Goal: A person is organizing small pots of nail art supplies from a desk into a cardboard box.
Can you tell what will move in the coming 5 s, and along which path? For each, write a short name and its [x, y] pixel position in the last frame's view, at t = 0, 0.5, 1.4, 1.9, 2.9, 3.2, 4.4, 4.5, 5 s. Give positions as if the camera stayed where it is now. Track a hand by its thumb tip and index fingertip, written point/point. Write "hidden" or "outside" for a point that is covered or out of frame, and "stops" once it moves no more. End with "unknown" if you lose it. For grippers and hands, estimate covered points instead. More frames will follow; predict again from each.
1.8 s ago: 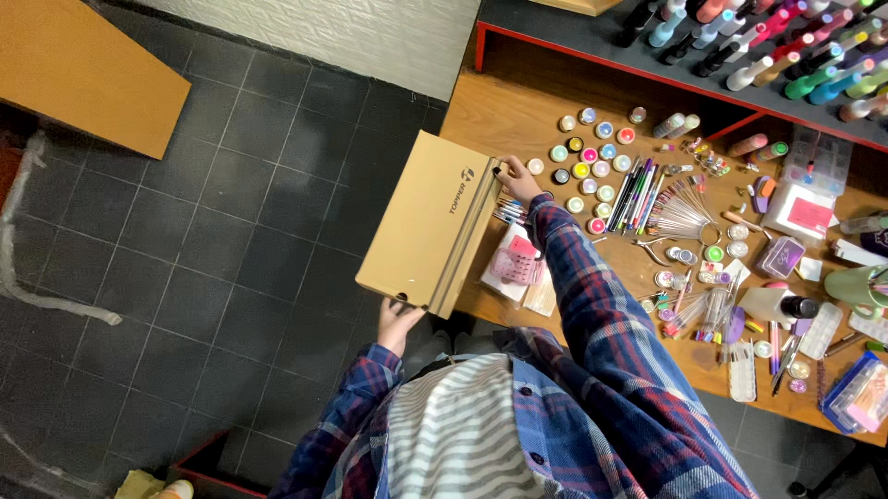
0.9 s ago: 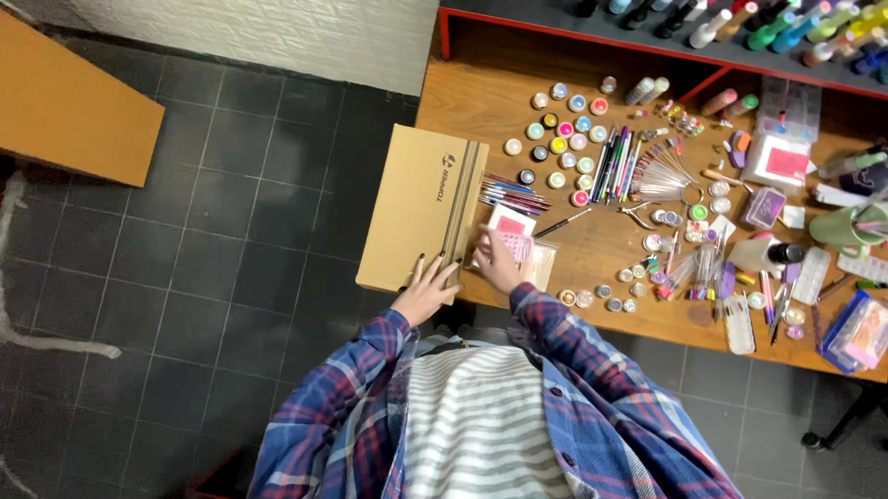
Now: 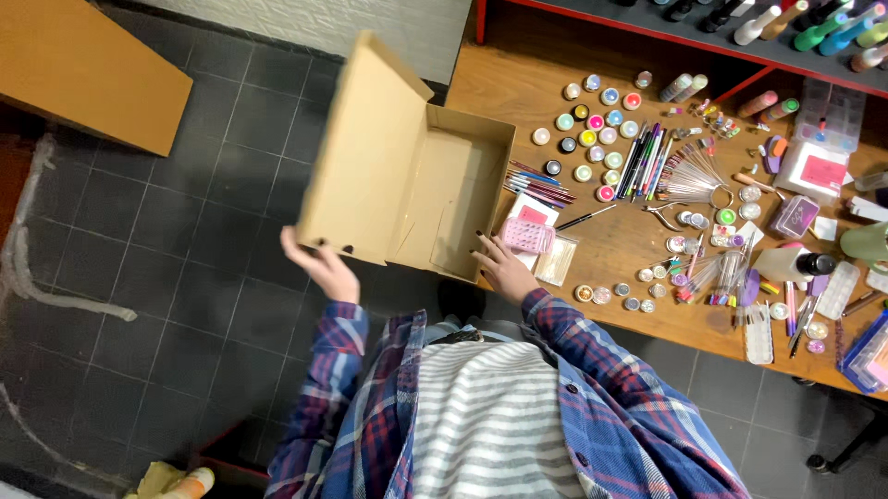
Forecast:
cardboard shoe box: [409, 177] [406, 180] [413, 175] [416, 172] [432, 173] stops
coral red pot: [605, 193] [605, 193] [610, 189] [599, 189] [528, 171] [494, 154] [539, 117] stops
pale green pot: [583, 173] [583, 173] [583, 173] [583, 173] [583, 173] [583, 178] [509, 154] [491, 159] [500, 159]
left hand: [332, 243]/[299, 228] [343, 243]/[305, 232] [501, 238]/[502, 202] [498, 239]/[506, 203] [527, 185]/[528, 161] [493, 168]/[487, 149] [510, 156]/[506, 150] [493, 159]/[489, 153] [498, 162]/[493, 156]
right hand: [486, 272]/[472, 254] [487, 273]/[473, 250] [600, 203]/[610, 190] [593, 197]/[600, 182] [545, 193]/[553, 160] [589, 178]/[588, 159] [556, 163]/[570, 122] [579, 155]/[591, 134] [606, 182]/[620, 160]

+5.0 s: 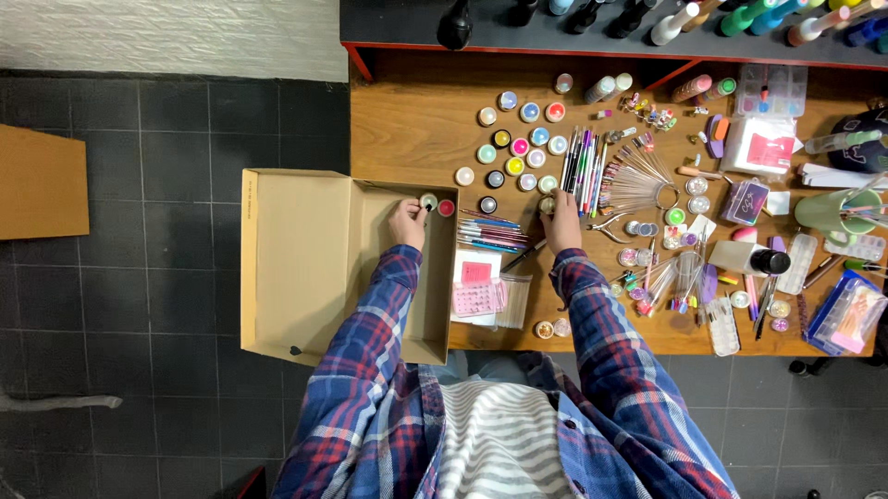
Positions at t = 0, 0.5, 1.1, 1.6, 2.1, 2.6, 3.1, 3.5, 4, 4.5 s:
pale yellow pot: [548, 205] [542, 207] [473, 220] [454, 227] [410, 207] [413, 198] stops
black pot with silver top: [487, 205] [487, 205] [487, 205] [487, 205] [487, 205] [492, 205] [489, 201] [471, 223] [453, 222] [398, 202]
left hand: [425, 210]/[419, 204] [446, 210]/[420, 195] [464, 236]/[474, 206] [453, 240]/[454, 215] [411, 210]/[405, 196] [413, 204]/[403, 192] [432, 221]/[439, 209] [460, 235]/[470, 208] [447, 236]/[457, 208] [402, 214]/[398, 192]
right hand: [542, 215]/[552, 189] [540, 217]/[551, 194] [473, 233]/[486, 183] [457, 241]/[456, 203] [499, 212]/[496, 189] [501, 217]/[487, 195] [492, 211]/[486, 191] [476, 237]/[478, 189] [457, 238]/[460, 189] [491, 207]/[497, 179]

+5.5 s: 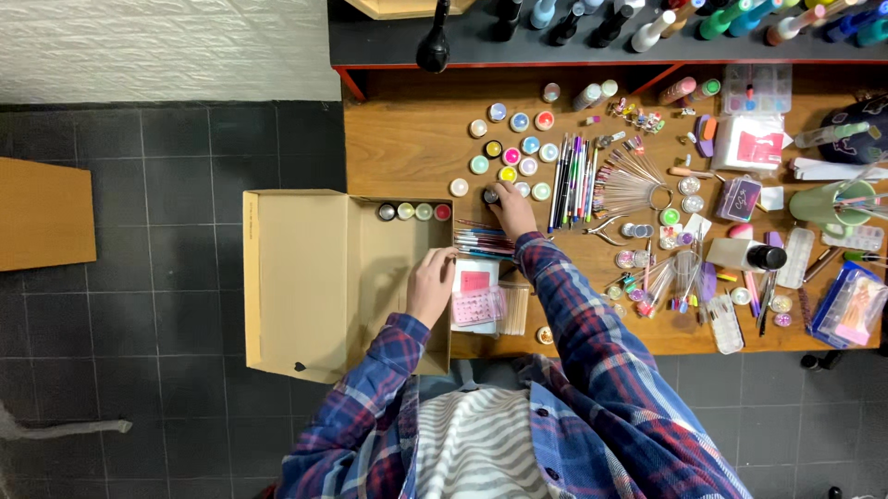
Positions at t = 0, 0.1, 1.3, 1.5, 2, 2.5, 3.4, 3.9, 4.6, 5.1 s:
black pot with silver top: [491, 195] [490, 196] hidden hidden [371, 216] stops
mint green pot: [541, 191] [541, 191] [541, 191] [541, 191] [541, 191] [541, 190] [478, 258] [398, 260] [372, 234] [369, 236]
pale peach pot: [459, 187] [459, 187] [459, 187] [459, 187] [459, 187] [459, 187] [459, 187] [453, 191] [416, 225] [392, 234]
left hand: [450, 263]/[456, 252] [452, 262]/[458, 251] [377, 226]/[370, 212] [370, 222]/[368, 209] [387, 238]/[373, 216] [440, 255]/[442, 235] [477, 272]/[485, 251] [403, 272]/[396, 249] [370, 240]/[366, 222] [380, 264]/[373, 241]
right hand: [492, 207]/[487, 185] [492, 209]/[487, 188] [467, 274]/[470, 247] [470, 275]/[473, 250] [488, 256]/[486, 235] [539, 202]/[541, 180] [485, 266]/[483, 228] [458, 203]/[448, 180] [423, 233]/[414, 208] [398, 239]/[399, 230]

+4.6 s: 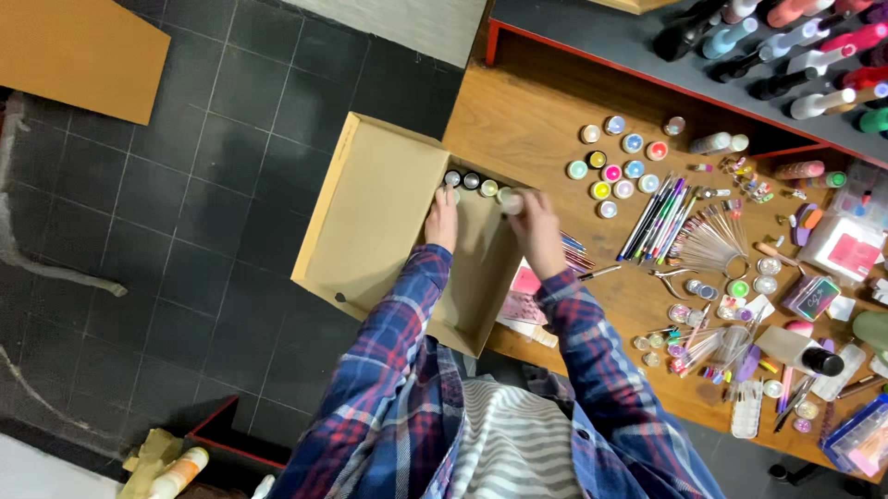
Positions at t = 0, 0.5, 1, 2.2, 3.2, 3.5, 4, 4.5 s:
pale peach pot: [512, 204] [468, 204] stops
whitish lilac pot: [606, 209] [606, 209] [606, 209] [544, 226] [461, 213] [471, 213] [452, 221] [440, 211]
bright yellow pot: [599, 190] [599, 190] [599, 190] [599, 190] [552, 209] [501, 227] [484, 209] [485, 201]
left hand: [447, 202]/[450, 183] [447, 229]/[451, 204] [485, 234]/[495, 216] [553, 233]/[553, 219] [462, 216]/[456, 201] [474, 215]/[467, 201] [453, 223]/[443, 220] [452, 217]/[435, 212]
right hand: [514, 214]/[517, 187] [470, 212]/[476, 203] [540, 219]/[542, 212] [586, 233]/[596, 209] [550, 222]/[558, 197] [502, 238]/[502, 215] [485, 220]/[494, 200] [490, 220]/[490, 205]

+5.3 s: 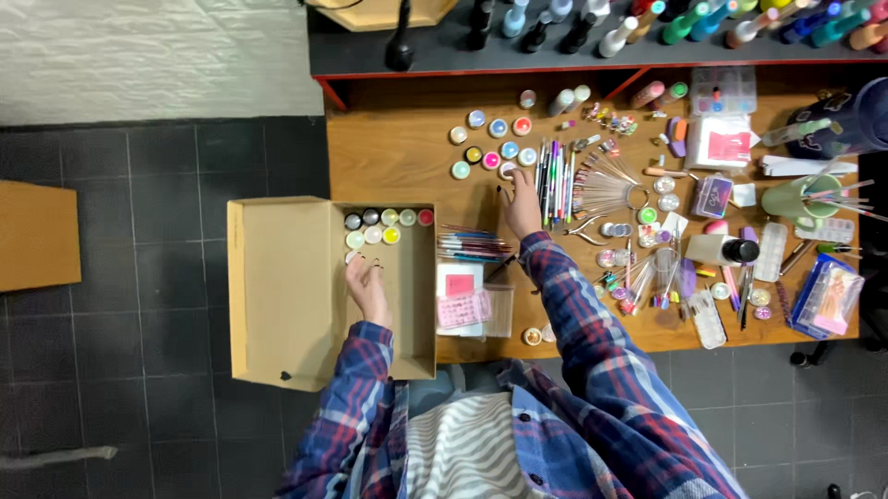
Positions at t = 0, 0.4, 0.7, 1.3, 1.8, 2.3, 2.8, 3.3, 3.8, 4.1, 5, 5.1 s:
pale pink pot: [508, 171] [503, 180] [495, 189] [467, 225] [415, 233] [368, 262] [372, 260] [370, 256] stops
pale blue pot: [527, 157] [527, 157] [527, 157] [527, 157] [522, 163] [424, 244] [386, 266] [387, 259] stops
bright blue pot: [509, 150] [509, 150] [509, 150] [509, 150] [509, 150] [509, 150] [509, 150] [509, 150] [509, 150] [509, 150] [496, 175] [496, 178]
left hand: [378, 268]/[358, 259] [436, 252]/[428, 229] [461, 236]/[465, 219] [471, 226]/[467, 207] [427, 239]/[411, 216] [377, 268]/[360, 253] [376, 267]/[365, 255] [366, 268]/[357, 250] [383, 276]/[380, 266] [392, 280]/[389, 268] [439, 232]/[447, 220] [451, 228]/[458, 214]
right hand: [504, 189]/[506, 175] [503, 188]/[507, 166] [497, 199]/[500, 176] [525, 173]/[530, 153] [519, 174]/[525, 156] [430, 258]/[422, 231] [389, 277]/[382, 258] [392, 264]/[390, 254] [402, 269]/[393, 248] [455, 220]/[448, 212] [490, 185]/[487, 165] [490, 191]/[489, 169]

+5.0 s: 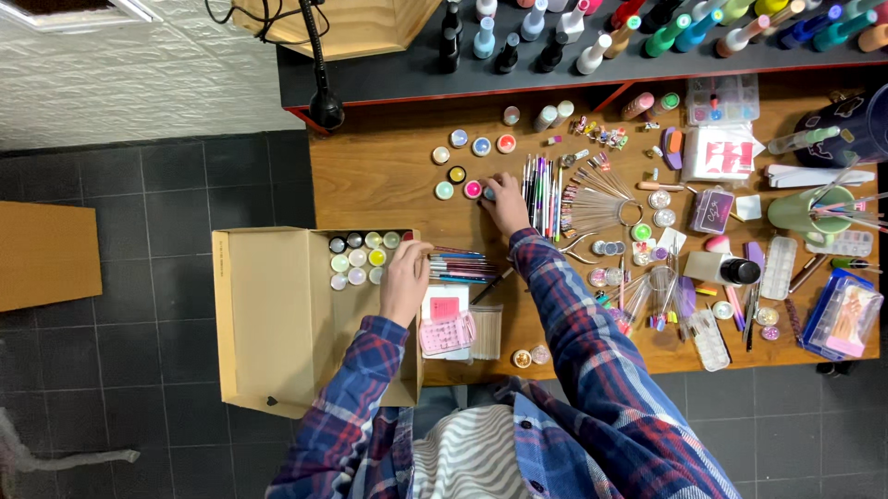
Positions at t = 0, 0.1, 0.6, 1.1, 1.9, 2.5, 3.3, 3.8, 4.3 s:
bright blue pot: [490, 193] [489, 197] [449, 242] [392, 259] [342, 311] [361, 315] [338, 311] stops
magenta pot: [473, 189] [473, 189] [473, 189] [469, 198] [374, 296] [372, 311] [364, 303] stops
left hand: [424, 262]/[432, 250] [436, 256]/[443, 243] [447, 247]/[442, 230] [390, 262]/[387, 244] [354, 318]/[339, 301] [355, 316]/[352, 305] [358, 334]/[353, 313] [401, 335]/[401, 321] [428, 347]/[419, 311]
right hand: [484, 203]/[481, 183] [484, 209]/[483, 187] [455, 253]/[449, 208] [469, 208]/[469, 189] [379, 304]/[368, 286] [378, 317]/[370, 304] [388, 334]/[372, 314] [410, 302]/[396, 292] [451, 353]/[439, 317]

